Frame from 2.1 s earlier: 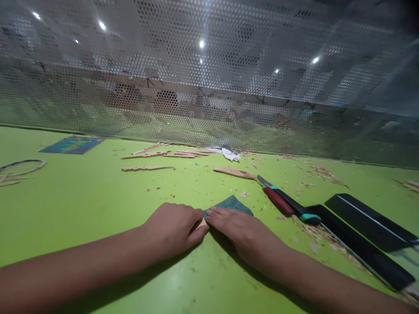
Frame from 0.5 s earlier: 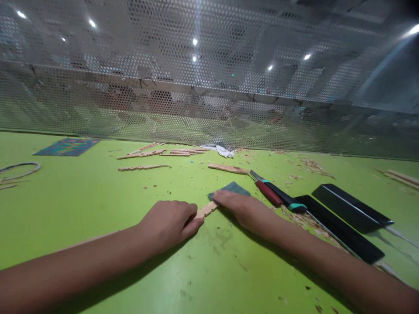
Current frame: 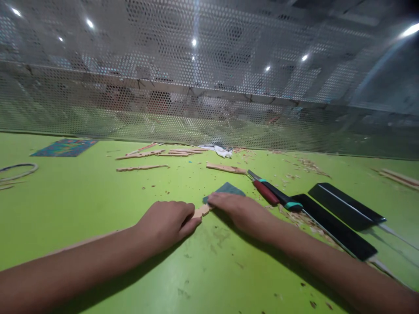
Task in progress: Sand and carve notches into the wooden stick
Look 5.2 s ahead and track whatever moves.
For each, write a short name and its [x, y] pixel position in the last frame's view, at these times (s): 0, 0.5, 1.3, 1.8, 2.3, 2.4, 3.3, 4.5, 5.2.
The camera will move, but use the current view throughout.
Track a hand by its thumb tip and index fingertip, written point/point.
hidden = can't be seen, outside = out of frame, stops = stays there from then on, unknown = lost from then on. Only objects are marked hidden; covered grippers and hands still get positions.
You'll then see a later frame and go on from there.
folded blue-green sandpaper: [225, 192] [242, 170] [230, 189] [233, 198] [226, 193] [230, 191] [233, 190] [225, 195] [238, 184]
right hand: [217, 212]/[203, 205] [247, 186]/[229, 173] [241, 196]/[221, 191] [227, 213]/[209, 202] [222, 210]/[206, 203] [224, 207]/[208, 200] [228, 205]/[213, 197] [221, 208]/[204, 199] [232, 194]/[218, 186]

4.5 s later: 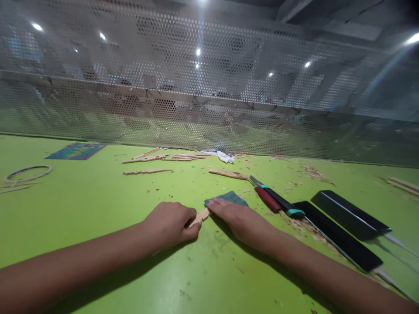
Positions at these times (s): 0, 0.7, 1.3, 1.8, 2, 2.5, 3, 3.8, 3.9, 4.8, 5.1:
flat notched wooden stick: [200, 218] [201, 216] [197, 220] [198, 219] [198, 219] [195, 223] [195, 223] [197, 233] [194, 239] [196, 235] [193, 241]
folded blue-green sandpaper: [227, 199] [240, 189] [233, 189] [233, 186] [230, 183] [231, 184] [235, 188] [212, 208] [206, 213] [212, 210] [207, 215]
left hand: [195, 223]/[186, 231] [198, 222]/[186, 231] [201, 228]/[186, 231] [195, 226]/[185, 232] [195, 226]/[185, 232] [194, 231]/[181, 234] [184, 237]/[171, 250] [193, 243]/[182, 254] stops
right hand: [223, 212]/[207, 203] [234, 198]/[220, 191] [231, 197]/[224, 193] [232, 201]/[215, 198] [231, 198]/[214, 193] [236, 193]/[223, 188] [235, 197]/[225, 195] [214, 229]/[199, 224] [213, 233]/[197, 229] [211, 231]/[197, 227] [211, 230]/[197, 226]

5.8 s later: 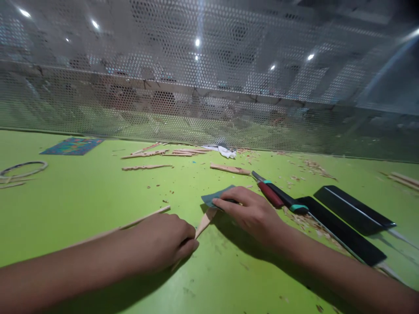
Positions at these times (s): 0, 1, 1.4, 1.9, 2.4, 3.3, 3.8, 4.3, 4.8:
flat notched wooden stick: [202, 226] [197, 234] [203, 225] [203, 224] [201, 227] [203, 226] [201, 235] [222, 269] [220, 277]
folded blue-green sandpaper: [219, 196] [207, 207] [213, 196] [216, 193] [212, 197] [248, 177] [243, 181] stops
left hand: [194, 240]/[181, 255] [194, 242]/[182, 254] [193, 243]/[180, 256] [194, 242]/[180, 257] [195, 241]/[181, 258] [205, 219]/[188, 232] [216, 216]/[201, 228] [250, 279]/[224, 273] [236, 269]/[213, 278]
right hand: [224, 208]/[211, 204] [205, 226]/[201, 228] [206, 222]/[204, 225] [209, 217]/[206, 221] [210, 217]/[207, 223] [228, 194]/[215, 186] [217, 205]/[209, 212] [236, 219]/[218, 210] [244, 225]/[223, 217]

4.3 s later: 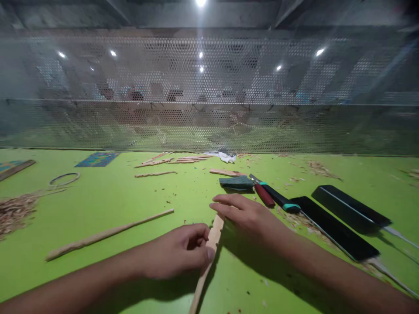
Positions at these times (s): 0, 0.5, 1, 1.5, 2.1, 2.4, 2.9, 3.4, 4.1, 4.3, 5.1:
flat notched wooden stick: [209, 253] [206, 257] [205, 247] [212, 229] [202, 247] [201, 248] [194, 245] [195, 248] [198, 248] [198, 251] [199, 253]
left hand: [225, 256]/[211, 256] [215, 249]/[202, 259] [213, 241]/[206, 250] [213, 245]/[204, 253] [210, 233]/[206, 262] [208, 230]/[205, 265] [205, 224]/[207, 268] [204, 228]/[211, 277] [207, 226]/[208, 266] [209, 230]/[208, 264] [209, 237]/[212, 277]
right hand: [227, 216]/[210, 208] [230, 220]/[212, 213] [235, 208]/[217, 201] [242, 199]/[222, 191] [229, 214]/[215, 204] [224, 219]/[219, 215] [227, 219]/[218, 219] [226, 217]/[218, 212] [225, 226]/[217, 210] [225, 225]/[218, 211] [225, 224]/[218, 214]

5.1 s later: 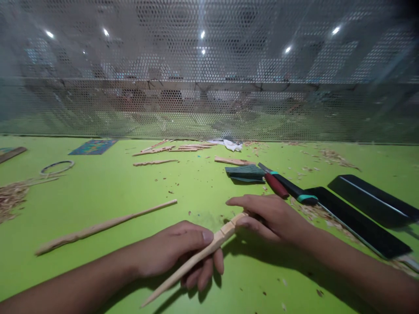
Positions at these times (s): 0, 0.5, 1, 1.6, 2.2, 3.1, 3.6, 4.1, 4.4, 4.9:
flat notched wooden stick: [207, 250] [207, 251] [206, 250] [208, 256] [208, 261] [198, 263] [196, 255] [193, 261] [196, 259] [192, 245]
black and teal utility knife: [287, 185] [287, 185] [287, 185] [287, 185] [287, 185] [287, 185] [278, 173] [282, 169] [273, 161] [250, 203]
left hand: [219, 232]/[222, 277] [218, 231]/[220, 282] [217, 228]/[218, 290] [221, 239]/[213, 304] [223, 246]/outside [215, 225]/[216, 277] [213, 237]/[216, 255] [215, 240]/[217, 253] [213, 243]/[219, 248] [215, 232]/[217, 231]
right hand: [237, 217]/[226, 205] [236, 220]/[226, 202] [234, 242]/[227, 214] [233, 242]/[226, 207] [234, 231]/[228, 201] [229, 227]/[220, 207] [276, 173]/[274, 174] [280, 170]/[279, 170] [269, 162]/[264, 155] [242, 185]/[231, 182]

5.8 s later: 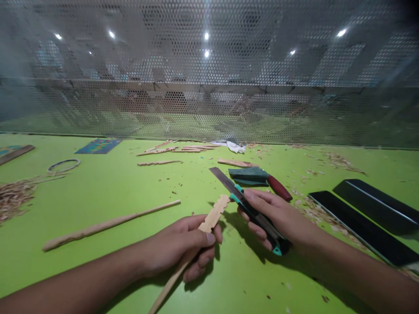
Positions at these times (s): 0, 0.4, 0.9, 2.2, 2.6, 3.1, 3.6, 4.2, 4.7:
flat notched wooden stick: [195, 248] [196, 246] [199, 244] [197, 249] [198, 247] [191, 245] outside outside outside
black and teal utility knife: [252, 212] [251, 212] [249, 212] [244, 209] [244, 209] [256, 206] [299, 299] outside outside
left hand: [220, 238]/[218, 240] [222, 241]/[223, 238] [223, 241]/[230, 235] [216, 218]/[230, 239] [216, 215]/[228, 240] [209, 212]/[217, 232] [232, 300]/[221, 251] outside/[238, 277] outside/[243, 294]
right hand: [241, 192]/[242, 213] [241, 192]/[243, 213] [239, 194]/[242, 215] [231, 213]/[229, 214] [231, 214]/[231, 216] [233, 204]/[233, 210] [252, 267]/[235, 242] [258, 299]/[249, 265] outside/[249, 277]

